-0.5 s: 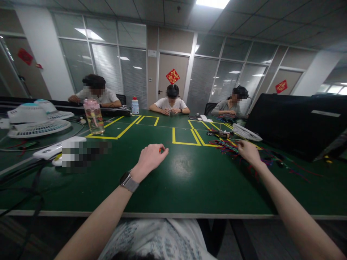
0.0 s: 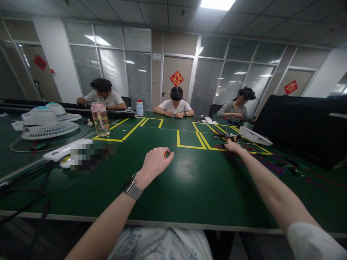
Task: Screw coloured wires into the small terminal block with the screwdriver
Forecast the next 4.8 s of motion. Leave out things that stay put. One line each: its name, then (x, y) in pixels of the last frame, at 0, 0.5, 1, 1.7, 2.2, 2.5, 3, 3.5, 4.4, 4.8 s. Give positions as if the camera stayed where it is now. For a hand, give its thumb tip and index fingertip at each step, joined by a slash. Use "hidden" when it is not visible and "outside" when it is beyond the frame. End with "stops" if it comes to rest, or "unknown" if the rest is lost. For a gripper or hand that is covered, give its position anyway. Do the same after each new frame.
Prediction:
orange and black screwdriver: (166, 154) (167, 154) (167, 154) (169, 155) (167, 158) (166, 161) (175, 162) (177, 162) (184, 159) (182, 158)
small green terminal block with red wires: hidden hidden (206, 144) (192, 147) (178, 173) (177, 175) (178, 177) stops
left hand: (174, 153)/(170, 155) (174, 153)/(170, 156) (174, 153)/(171, 156) (175, 155)/(171, 157) (169, 147)/(174, 143) (166, 136)/(167, 147) (176, 139)/(177, 149) (178, 140)/(179, 150) (191, 146)/(197, 145) (187, 144)/(195, 140)

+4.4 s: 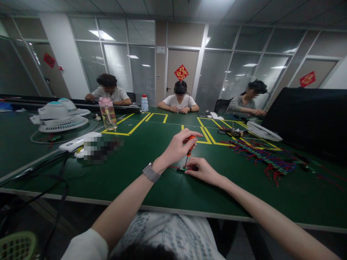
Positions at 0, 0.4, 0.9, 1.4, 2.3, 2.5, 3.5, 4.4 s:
orange and black screwdriver: (189, 151) (187, 149) (185, 148) stops
left hand: (197, 138)/(203, 137) (193, 136)/(200, 133) (189, 137)/(194, 133) (190, 139)/(196, 132) (192, 141)/(194, 136) (188, 137)/(195, 132) (185, 134)/(190, 129) (186, 136)/(190, 130)

